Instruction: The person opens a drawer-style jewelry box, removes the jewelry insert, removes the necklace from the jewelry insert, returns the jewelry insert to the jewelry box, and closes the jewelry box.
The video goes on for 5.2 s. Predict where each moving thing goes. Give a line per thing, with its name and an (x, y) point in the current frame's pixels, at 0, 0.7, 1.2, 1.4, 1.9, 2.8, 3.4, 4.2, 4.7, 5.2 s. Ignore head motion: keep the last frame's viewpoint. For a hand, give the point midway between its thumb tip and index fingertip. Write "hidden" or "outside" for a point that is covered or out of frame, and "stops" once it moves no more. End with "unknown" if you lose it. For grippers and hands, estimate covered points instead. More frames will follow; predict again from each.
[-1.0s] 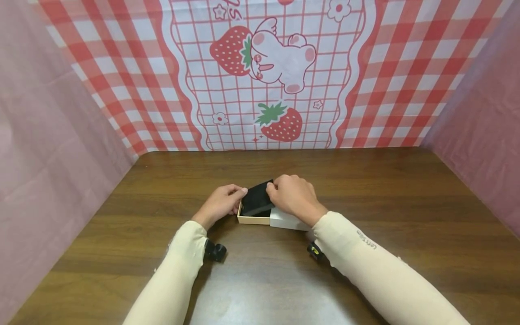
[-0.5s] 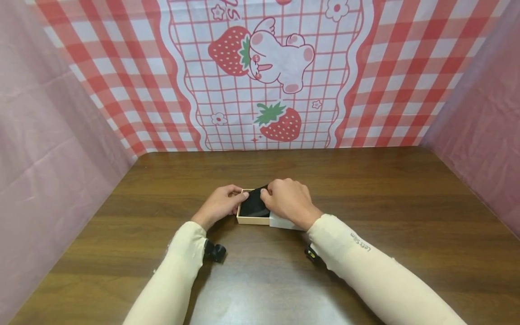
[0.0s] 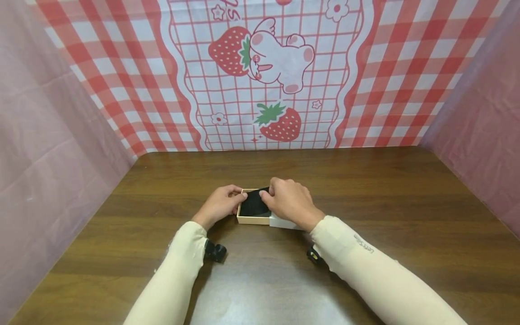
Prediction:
white jewelry box sleeve: (284, 219) (287, 212) (290, 212) (291, 212) stops
right hand: (272, 195) (280, 205) (283, 207) (283, 208) (283, 208) (296, 198) (299, 200) (301, 207) stops

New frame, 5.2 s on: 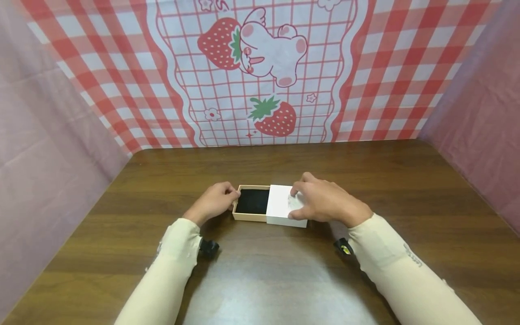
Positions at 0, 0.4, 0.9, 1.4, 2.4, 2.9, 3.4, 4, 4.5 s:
black foam jewelry insert: (253, 201) (253, 201) (254, 200) (255, 200) (258, 201) (260, 202) (262, 202) (266, 203) hidden
tan cardboard box drawer: (250, 210) (251, 210) (251, 210) (252, 210) (256, 211) (258, 211) (260, 211) (265, 211) hidden
left hand: (244, 196) (242, 194) (244, 196) (245, 196) (251, 198) (256, 198) (259, 201) (266, 206) (271, 208)

